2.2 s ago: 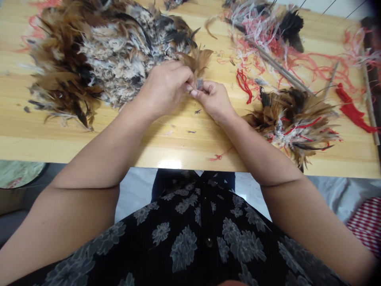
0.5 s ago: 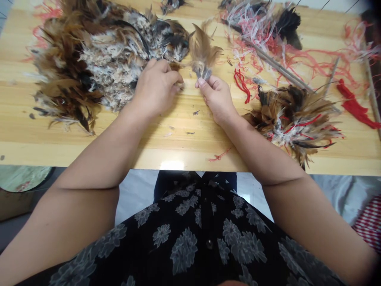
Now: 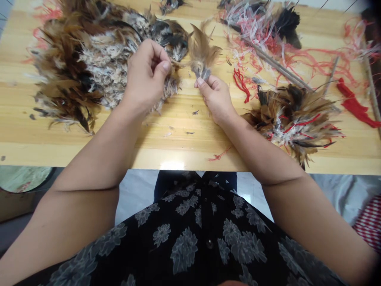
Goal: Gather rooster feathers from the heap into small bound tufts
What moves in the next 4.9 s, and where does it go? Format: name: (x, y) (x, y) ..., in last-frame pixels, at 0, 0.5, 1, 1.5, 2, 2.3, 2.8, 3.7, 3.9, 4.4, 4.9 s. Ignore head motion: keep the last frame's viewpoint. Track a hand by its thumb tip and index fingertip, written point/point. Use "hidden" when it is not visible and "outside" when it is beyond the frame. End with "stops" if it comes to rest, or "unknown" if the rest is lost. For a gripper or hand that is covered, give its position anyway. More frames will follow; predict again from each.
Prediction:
small tuft of brown rooster feathers: (202, 57) (197, 62) (197, 63) (193, 65) (192, 68) (198, 66) (207, 55) (202, 58) (202, 57) (203, 57) (192, 68)
left hand: (175, 66)/(166, 64) (193, 80)/(186, 82) (198, 84)/(191, 81) (194, 89)/(187, 85) (196, 87)/(180, 80) (190, 87)/(181, 74) (166, 84)/(166, 87) (182, 91)/(172, 90) (181, 95)/(175, 91) (190, 83)/(178, 84) (198, 93)/(187, 88)
right hand: (185, 68)/(194, 88) (181, 74)/(193, 91) (178, 78)/(190, 91) (170, 82)/(188, 93) (172, 84)/(188, 94) (173, 81)/(188, 93) (186, 75)/(198, 88) (187, 72)/(197, 89) (187, 71)/(198, 89) (185, 69)/(198, 89) (175, 81)/(195, 96)

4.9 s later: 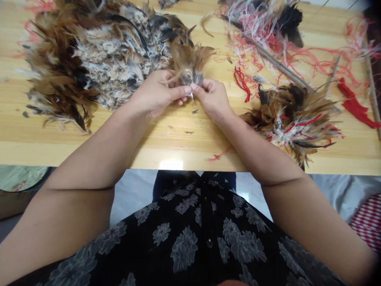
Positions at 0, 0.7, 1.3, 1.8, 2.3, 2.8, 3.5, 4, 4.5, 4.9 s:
small tuft of brown rooster feathers: (192, 65) (205, 53) (202, 54) (201, 55) (192, 63) (193, 61) (188, 65) (170, 50) (176, 57) (177, 59)
left hand: (198, 92)/(187, 87) (169, 84)/(166, 82) (176, 91)/(177, 92) (179, 68)/(166, 69) (194, 82)/(180, 71) (198, 82)/(180, 78) (200, 87)/(179, 85) (188, 68)/(177, 71) (195, 75)/(183, 77) (200, 78)/(185, 81)
right hand: (174, 79)/(195, 95) (187, 69)/(197, 87) (189, 68)/(195, 88) (188, 71)/(190, 89) (171, 83)/(185, 92) (173, 84)/(190, 95) (167, 93)/(189, 101) (174, 90)/(187, 94) (172, 91)/(187, 96) (170, 90)/(187, 96)

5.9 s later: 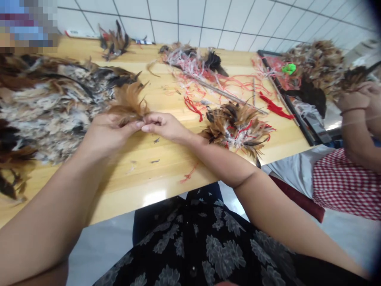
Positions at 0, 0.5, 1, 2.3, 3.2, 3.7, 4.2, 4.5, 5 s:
small tuft of brown rooster feathers: (130, 103) (129, 106) (135, 105) (152, 88) (148, 88) (154, 84) (145, 94) (139, 92) (139, 99)
left hand: (145, 124)/(141, 123) (157, 129)/(143, 126) (164, 120)/(144, 118) (140, 116)/(131, 118) (145, 111)/(128, 116) (149, 112)/(136, 117) (150, 121)/(147, 124) (150, 120)/(148, 127) (155, 125)/(144, 130)
right hand: (128, 135)/(145, 129) (131, 136)/(144, 130) (127, 127)/(153, 130) (141, 96)/(158, 114) (152, 108)/(160, 114) (151, 101)/(160, 112) (143, 112)/(152, 118) (139, 112)/(151, 120) (144, 116)/(158, 123)

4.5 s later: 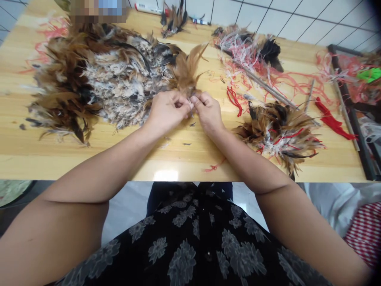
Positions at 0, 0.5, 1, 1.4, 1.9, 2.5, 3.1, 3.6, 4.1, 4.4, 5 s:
small tuft of brown rooster feathers: (186, 75) (185, 82) (179, 83) (168, 78) (172, 81) (179, 87) (197, 74) (191, 85) (196, 84) (191, 85) (175, 86)
left hand: (189, 105)/(185, 111) (192, 110)/(182, 113) (206, 100)/(188, 104) (191, 89)/(179, 93) (195, 93)/(181, 98) (205, 102)/(185, 102) (191, 105)/(184, 108) (188, 100)/(183, 104) (185, 94)/(178, 92) (192, 98)/(184, 108) (192, 90)/(183, 97)
right hand: (180, 94)/(188, 105) (183, 99)/(194, 109) (173, 103)/(187, 113) (174, 104)/(184, 106) (170, 100)/(184, 109) (171, 104)/(191, 112) (189, 86)/(195, 102) (184, 99)/(197, 110) (185, 97)/(194, 107) (178, 97)/(194, 108) (172, 101)/(186, 111)

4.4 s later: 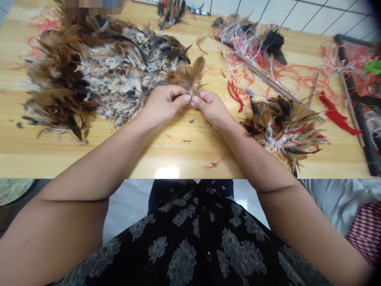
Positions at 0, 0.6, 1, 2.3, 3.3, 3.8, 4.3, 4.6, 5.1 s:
small tuft of brown rooster feathers: (190, 79) (173, 80) (168, 71) (165, 66) (194, 68) (195, 66) (191, 69) (188, 71) (192, 78)
left hand: (191, 93)/(184, 103) (191, 84)/(182, 92) (187, 79)/(177, 85) (184, 84)/(173, 88) (176, 102)/(167, 99) (178, 89)/(165, 90) (186, 85)/(175, 88) (192, 86)/(177, 91) (196, 92)/(178, 92)
right hand: (177, 92)/(193, 104) (170, 96)/(185, 106) (171, 95)/(184, 104) (179, 84)/(182, 97) (181, 80)/(191, 97) (184, 77)/(189, 99) (177, 80)/(191, 101) (175, 83)/(190, 101) (170, 91)/(189, 103)

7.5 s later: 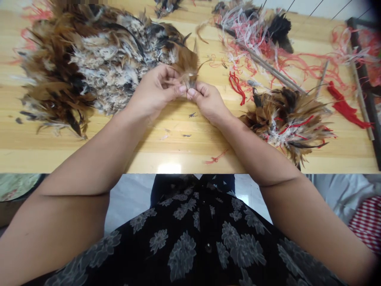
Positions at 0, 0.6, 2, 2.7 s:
small tuft of brown rooster feathers: (188, 68) (180, 73) (179, 93) hidden
left hand: (191, 88)/(172, 83) (174, 66)/(155, 76) (207, 65)/(220, 56) (233, 58)/(231, 55)
right hand: (178, 85)/(185, 99) (187, 92)/(185, 99) (190, 99)/(180, 98) (186, 102)/(178, 102)

